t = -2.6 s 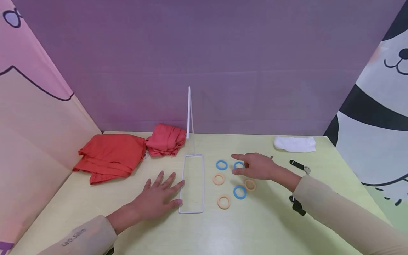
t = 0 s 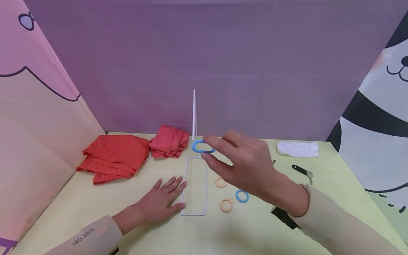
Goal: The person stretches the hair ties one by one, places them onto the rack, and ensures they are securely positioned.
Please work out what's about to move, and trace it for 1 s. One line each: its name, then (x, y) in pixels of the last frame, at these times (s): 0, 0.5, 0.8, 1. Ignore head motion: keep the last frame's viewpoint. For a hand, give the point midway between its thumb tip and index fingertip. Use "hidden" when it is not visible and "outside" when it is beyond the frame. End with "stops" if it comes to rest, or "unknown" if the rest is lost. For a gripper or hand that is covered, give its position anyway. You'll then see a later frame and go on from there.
blue hair tie: (203, 147) (195, 129) (196, 115) (196, 112)
right hand: (198, 147) (192, 128) (193, 116) (193, 113)

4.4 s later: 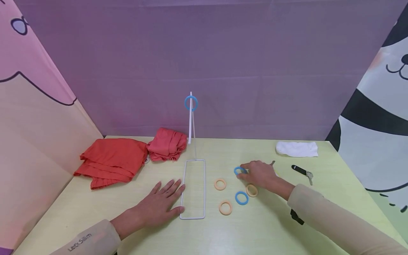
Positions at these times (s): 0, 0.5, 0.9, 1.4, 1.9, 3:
blue hair tie: (240, 171) (240, 169) (237, 155) (214, 145) (194, 145) (193, 106)
right hand: (232, 170) (232, 168) (229, 156) (207, 146) (188, 145) (189, 107)

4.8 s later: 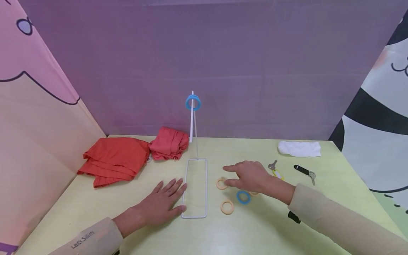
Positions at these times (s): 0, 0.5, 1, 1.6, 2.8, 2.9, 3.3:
orange hair tie: (222, 183) (223, 184) (222, 183) (218, 165) (196, 127) (195, 122) (195, 111)
right hand: (218, 175) (215, 183) (215, 182) (211, 167) (190, 128) (190, 123) (191, 113)

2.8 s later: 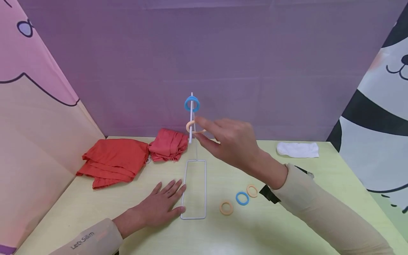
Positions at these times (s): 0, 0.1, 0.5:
orange hair tie: (195, 127) (195, 123) (194, 112)
right hand: (190, 128) (190, 124) (190, 114)

